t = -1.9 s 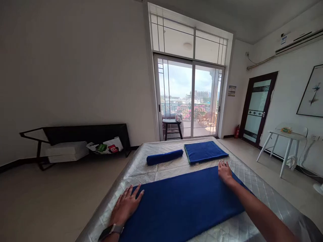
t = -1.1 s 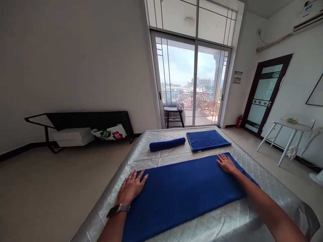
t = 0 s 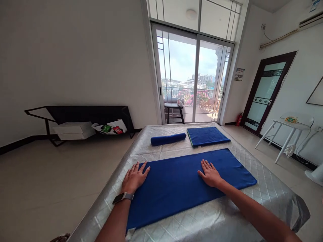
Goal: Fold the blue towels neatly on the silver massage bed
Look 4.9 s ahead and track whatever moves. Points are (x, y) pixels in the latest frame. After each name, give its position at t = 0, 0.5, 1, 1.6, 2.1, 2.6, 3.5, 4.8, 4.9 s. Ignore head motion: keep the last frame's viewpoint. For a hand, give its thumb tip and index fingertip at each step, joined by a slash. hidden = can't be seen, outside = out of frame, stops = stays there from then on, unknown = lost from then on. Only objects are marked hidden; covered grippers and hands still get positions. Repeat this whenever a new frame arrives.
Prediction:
left hand: (147, 170)/(145, 163) (148, 169)/(145, 163) (146, 171)/(145, 163) (145, 170)/(143, 163) (152, 178)/(151, 169) (146, 185)/(146, 174) (138, 190)/(140, 181) (143, 172)/(141, 165) (143, 172)/(141, 165)
right hand: (198, 170)/(201, 161) (232, 161)/(233, 154) (177, 191)/(180, 175) (240, 172)/(242, 163) (240, 172)/(241, 164) (227, 168)/(228, 160) (222, 153)/(223, 148) (218, 152)/(217, 146) (206, 153)/(205, 148)

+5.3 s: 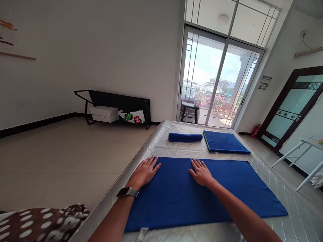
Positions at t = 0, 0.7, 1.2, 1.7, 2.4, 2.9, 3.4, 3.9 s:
blue towel: (202, 190) (202, 190) (202, 190) (202, 190) (202, 190) (210, 184) (221, 188) (208, 195)
left hand: (157, 166)/(156, 158) (154, 167)/(154, 159) (154, 167)/(155, 159) (151, 172)/(154, 167) (250, 169)/(246, 166) (246, 165)/(247, 165) (264, 162)/(262, 161) (232, 151)/(229, 148)
right hand: (189, 168)/(191, 159) (242, 165)/(244, 160) (259, 178)/(257, 175) (282, 206)/(282, 210) (281, 207)/(278, 209) (287, 208)/(278, 204) (317, 212)/(301, 203) (252, 204)/(244, 201)

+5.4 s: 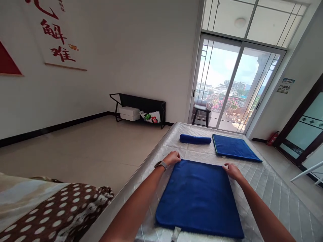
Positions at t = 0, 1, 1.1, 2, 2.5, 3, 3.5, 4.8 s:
blue towel: (200, 194) (228, 168) (232, 170) (276, 239) outside (205, 207) (205, 192) (207, 189)
left hand: (179, 161)/(179, 160) (183, 148)/(175, 141) (184, 148)/(175, 139) (187, 187)/(184, 180) (181, 182)/(179, 184) (180, 167)/(183, 169) (181, 158)/(184, 160) (201, 167)/(201, 160)
right hand: (223, 165)/(223, 165) (295, 164)/(284, 157) (307, 166)/(293, 160) outside (269, 206)/(258, 202) (233, 175)/(228, 177) (228, 165)/(225, 166) (221, 169)/(221, 163)

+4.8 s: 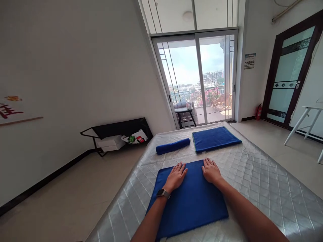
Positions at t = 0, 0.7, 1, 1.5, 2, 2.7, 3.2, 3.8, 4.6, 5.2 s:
left hand: (184, 171)/(185, 164) (169, 173)/(165, 167) (167, 175)/(166, 168) (206, 173)/(206, 166) (164, 185)/(161, 178) (161, 182)/(160, 174) (214, 192)/(212, 181) (162, 209)/(156, 196) (153, 226)/(147, 212) (209, 183)/(205, 173)
right hand: (202, 166)/(203, 159) (203, 167)/(204, 159) (202, 171)/(206, 162) (204, 173)/(204, 163) (202, 171)/(205, 162) (210, 193)/(213, 179) (211, 193)/(211, 179) (209, 192)/(211, 178) (210, 197)/(212, 182) (209, 198)/(210, 183)

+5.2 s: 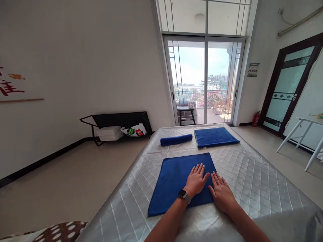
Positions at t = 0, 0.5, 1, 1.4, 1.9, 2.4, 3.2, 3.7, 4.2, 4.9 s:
left hand: (208, 173)/(205, 165) (167, 171)/(162, 167) (168, 173)/(161, 167) (170, 171)/(163, 165) (206, 162)/(206, 155) (171, 162)/(166, 158) (172, 162)/(166, 157) (201, 173)/(198, 165) (172, 172)/(166, 166) (163, 169)/(162, 163)
right hand: (208, 185)/(209, 174) (208, 184)/(210, 174) (201, 160)/(204, 154) (202, 159)/(205, 153) (204, 161)/(204, 154) (203, 160)/(206, 153) (204, 166)/(207, 158) (204, 166)/(206, 158) (204, 165)/(207, 158) (207, 176)/(209, 167)

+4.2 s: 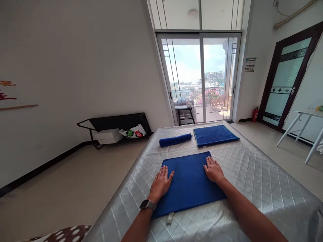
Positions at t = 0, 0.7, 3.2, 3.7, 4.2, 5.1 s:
left hand: (172, 173)/(166, 167) (163, 170)/(162, 164) unknown
right hand: (204, 165)/(207, 157) (207, 176)/(210, 166) stops

